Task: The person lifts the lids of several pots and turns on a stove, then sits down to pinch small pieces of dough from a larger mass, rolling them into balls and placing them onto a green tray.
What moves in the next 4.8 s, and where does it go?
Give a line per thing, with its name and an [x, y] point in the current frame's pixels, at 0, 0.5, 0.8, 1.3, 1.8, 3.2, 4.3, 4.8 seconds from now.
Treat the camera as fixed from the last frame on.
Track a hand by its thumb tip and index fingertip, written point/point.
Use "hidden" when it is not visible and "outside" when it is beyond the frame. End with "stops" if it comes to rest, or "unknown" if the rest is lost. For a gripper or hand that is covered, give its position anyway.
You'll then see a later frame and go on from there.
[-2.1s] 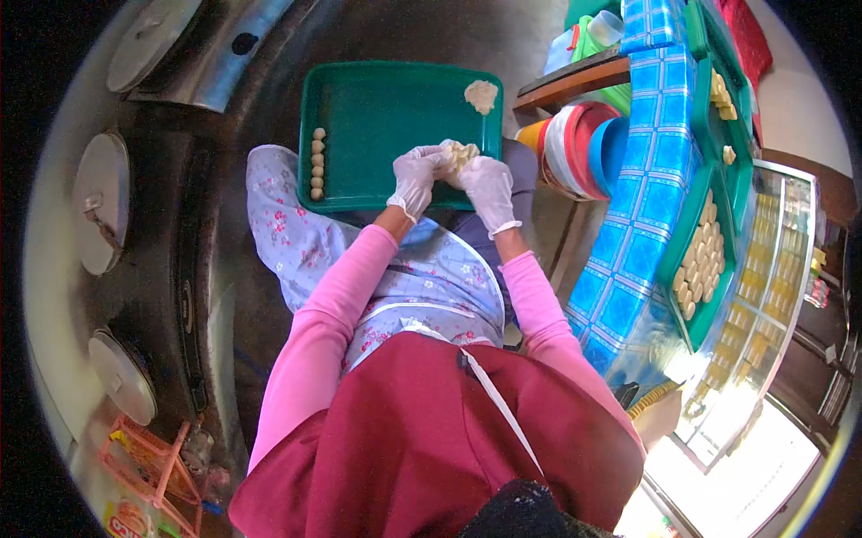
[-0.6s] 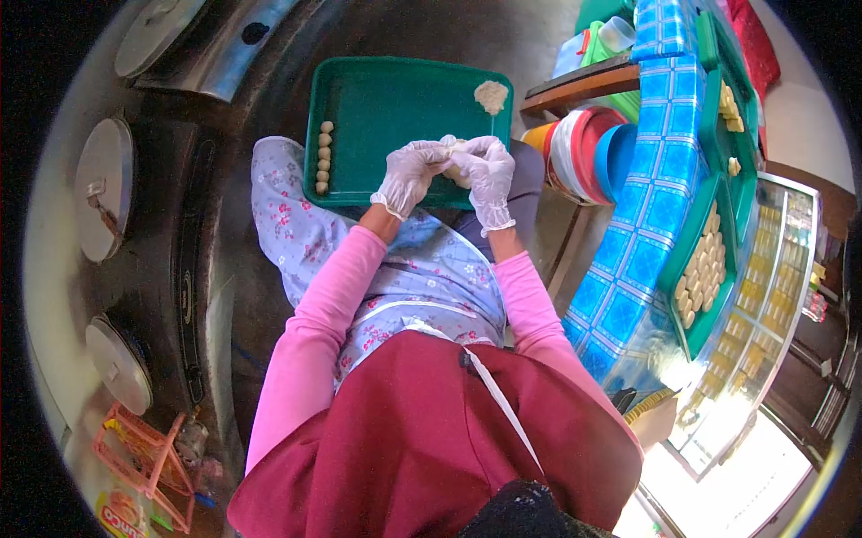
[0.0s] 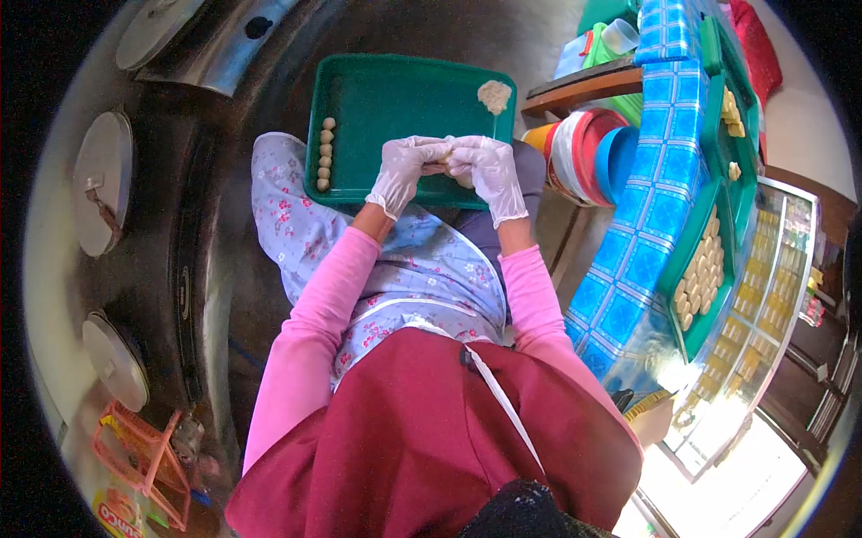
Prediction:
small dough ball: [446, 151] [441, 155] [437, 159] [441, 158] [412, 138] [331, 109] stops
small dough ball: hidden hidden hidden hidden hidden [454, 158] [452, 142] [439, 136]
left hand: [442, 143]/[446, 142] [426, 142]/[437, 141] [427, 147]/[431, 147] [438, 157]/[437, 142] [400, 138]/[393, 127] [468, 159]/[485, 163] [447, 132]/[450, 120] [434, 129]/[435, 122]
right hand: [456, 152]/[451, 144] [447, 151]/[448, 147] [447, 151]/[443, 150] [443, 147]/[441, 145] [420, 137]/[417, 129] [469, 151]/[468, 149] [499, 103]/[500, 102] [466, 116]/[462, 115]

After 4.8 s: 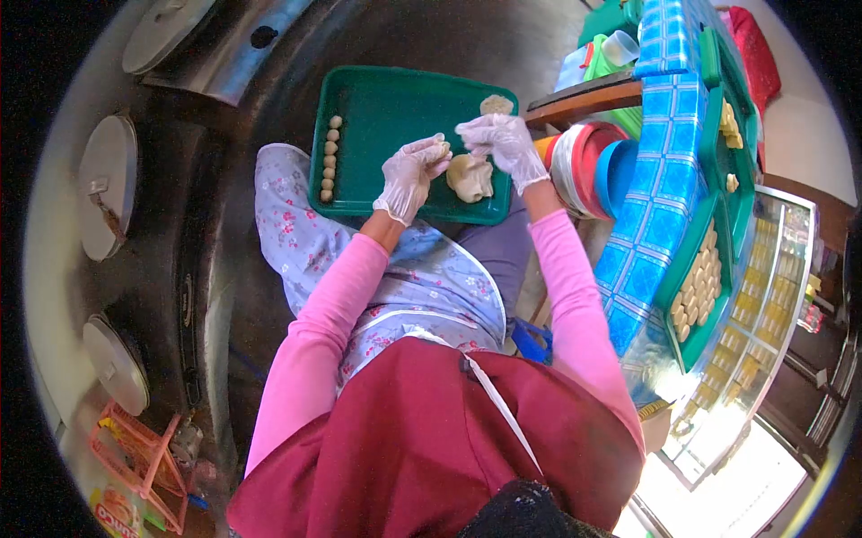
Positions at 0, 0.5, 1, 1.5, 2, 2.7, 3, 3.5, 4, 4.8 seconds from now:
small dough ball: [442, 151] [452, 152] [436, 149] [448, 153] [445, 158] [447, 165] [444, 160] [440, 154] [366, 111] [335, 110]
left hand: [437, 144]/[438, 137] [448, 152]/[449, 146] [432, 141]/[436, 135] [443, 153]/[444, 148] [440, 151]/[442, 145] [437, 156]/[441, 151] [438, 153]/[439, 151] [442, 155]/[436, 143] [352, 156]/[347, 146] [427, 174]/[436, 174]
right hand: [468, 132]/[465, 131] [456, 157]/[456, 152] [500, 112]/[501, 111] [453, 150]/[452, 150] [455, 166]/[457, 160] [452, 163]/[448, 153] [452, 161]/[447, 151] [448, 149]/[444, 142] [368, 110]/[363, 103] [481, 134]/[471, 131]

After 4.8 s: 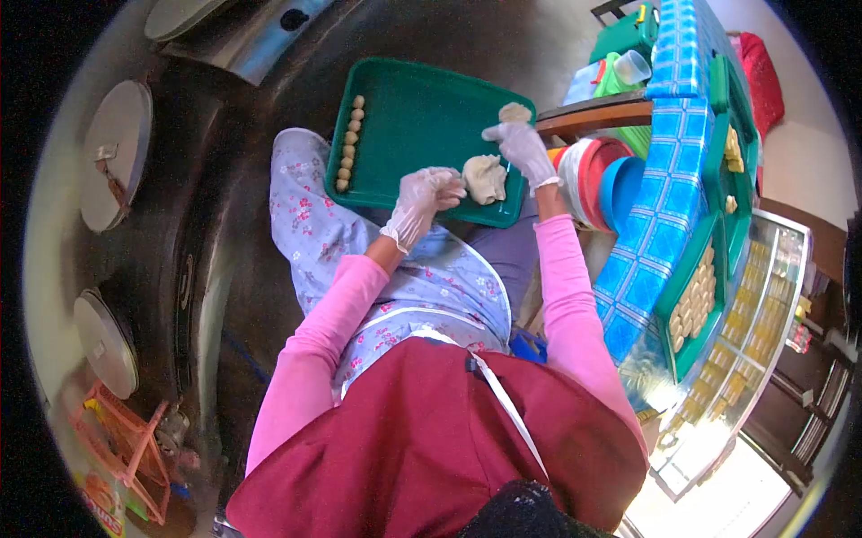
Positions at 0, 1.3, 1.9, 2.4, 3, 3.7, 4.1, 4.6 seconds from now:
small dough ball: hidden [482, 157] [467, 145] [465, 157] [464, 170] [469, 163] [458, 150] [472, 147]
left hand: [447, 173]/[455, 174] [474, 153]/[476, 144] [463, 147]/[466, 137] [459, 148]/[462, 142] [455, 159]/[460, 156] [467, 159]/[469, 151] [453, 146]/[456, 139] [471, 153]/[471, 144]
right hand: [499, 140]/[489, 136] [526, 140]/[524, 133] [512, 118]/[511, 118] [474, 159]/[474, 154] [479, 173]/[482, 177] [510, 130]/[511, 131] [487, 141]/[483, 144] [477, 153]/[479, 152]

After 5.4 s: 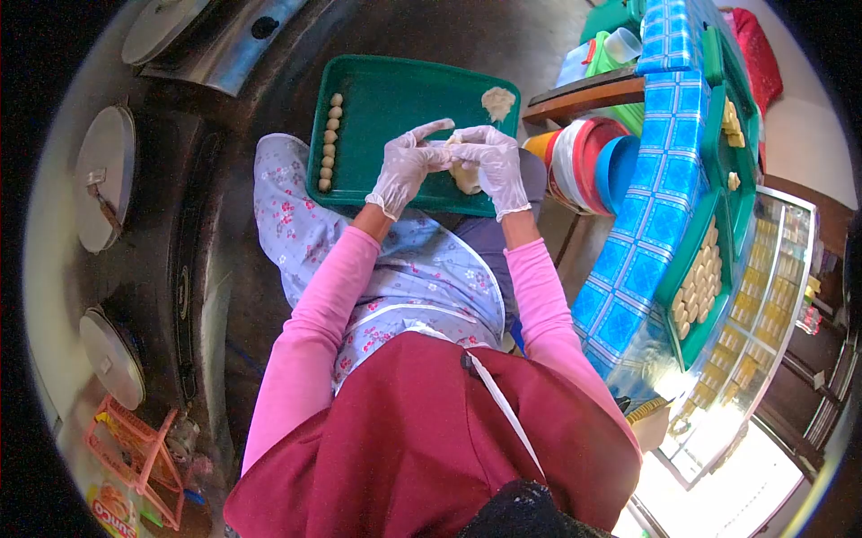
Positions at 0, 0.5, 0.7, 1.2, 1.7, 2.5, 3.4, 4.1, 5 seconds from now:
small dough ball: [451, 144] [446, 152] [446, 154] [450, 155] [450, 157] [410, 129] [338, 85] stops
left hand: [446, 146]/[449, 130] [444, 147]/[442, 133] [441, 142]/[441, 135] [445, 151]/[440, 134] [439, 150]/[440, 142] [408, 140]/[395, 120] [322, 128]/[369, 114] [397, 124]/[417, 115] [412, 143]/[428, 132]
right hand: [458, 150]/[459, 140] [455, 149]/[461, 148] [454, 155]/[457, 153] [452, 152]/[454, 142] [458, 146]/[459, 140] [407, 131]/[408, 117] [376, 139]/[373, 129] [413, 153]/[411, 151] [429, 157]/[428, 161]

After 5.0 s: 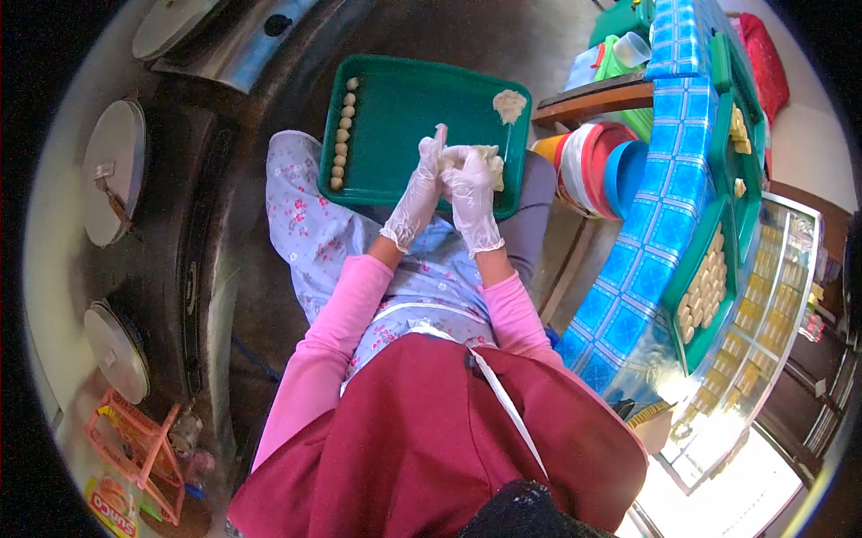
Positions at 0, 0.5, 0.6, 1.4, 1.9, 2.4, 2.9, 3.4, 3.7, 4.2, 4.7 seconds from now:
left hand: [427, 144]/[442, 134] [461, 163]/[458, 139] [466, 172]/[459, 147] [406, 137]/[435, 123] [402, 128]/[444, 111] [404, 136]/[445, 115] [412, 145]/[454, 125] [456, 200]/[456, 175] [453, 199]/[451, 194] [448, 193]/[448, 194] [449, 197]/[443, 205]
right hand: [443, 159]/[442, 162] [462, 177]/[451, 165] [463, 184]/[450, 170] [448, 194]/[446, 195] [447, 198]/[442, 200] [466, 183]/[458, 175] [452, 184]/[450, 192] [528, 173]/[464, 141] [512, 180]/[444, 156] [485, 181]/[448, 151] [421, 225]/[442, 156]

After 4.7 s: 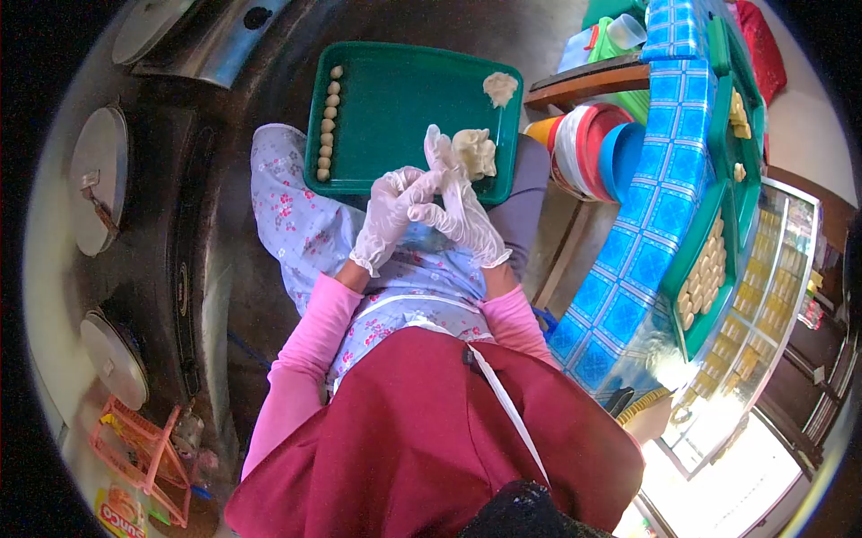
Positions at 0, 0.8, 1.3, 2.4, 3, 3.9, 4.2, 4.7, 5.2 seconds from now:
left hand: [437, 185]/[432, 193] [435, 209]/[425, 212] [420, 163]/[423, 165] [428, 172]/[434, 181] [439, 196]/[437, 201] [449, 226]/[435, 235] [460, 208]/[452, 219] [453, 166]/[457, 166] [464, 147]/[478, 149]
right hand: [409, 215]/[429, 142] [431, 193]/[426, 141] [421, 208]/[424, 140] [426, 196]/[418, 148] [431, 203]/[435, 148] [423, 210]/[425, 195] [444, 191]/[450, 189] [493, 137]/[491, 130] [482, 156]/[485, 159]

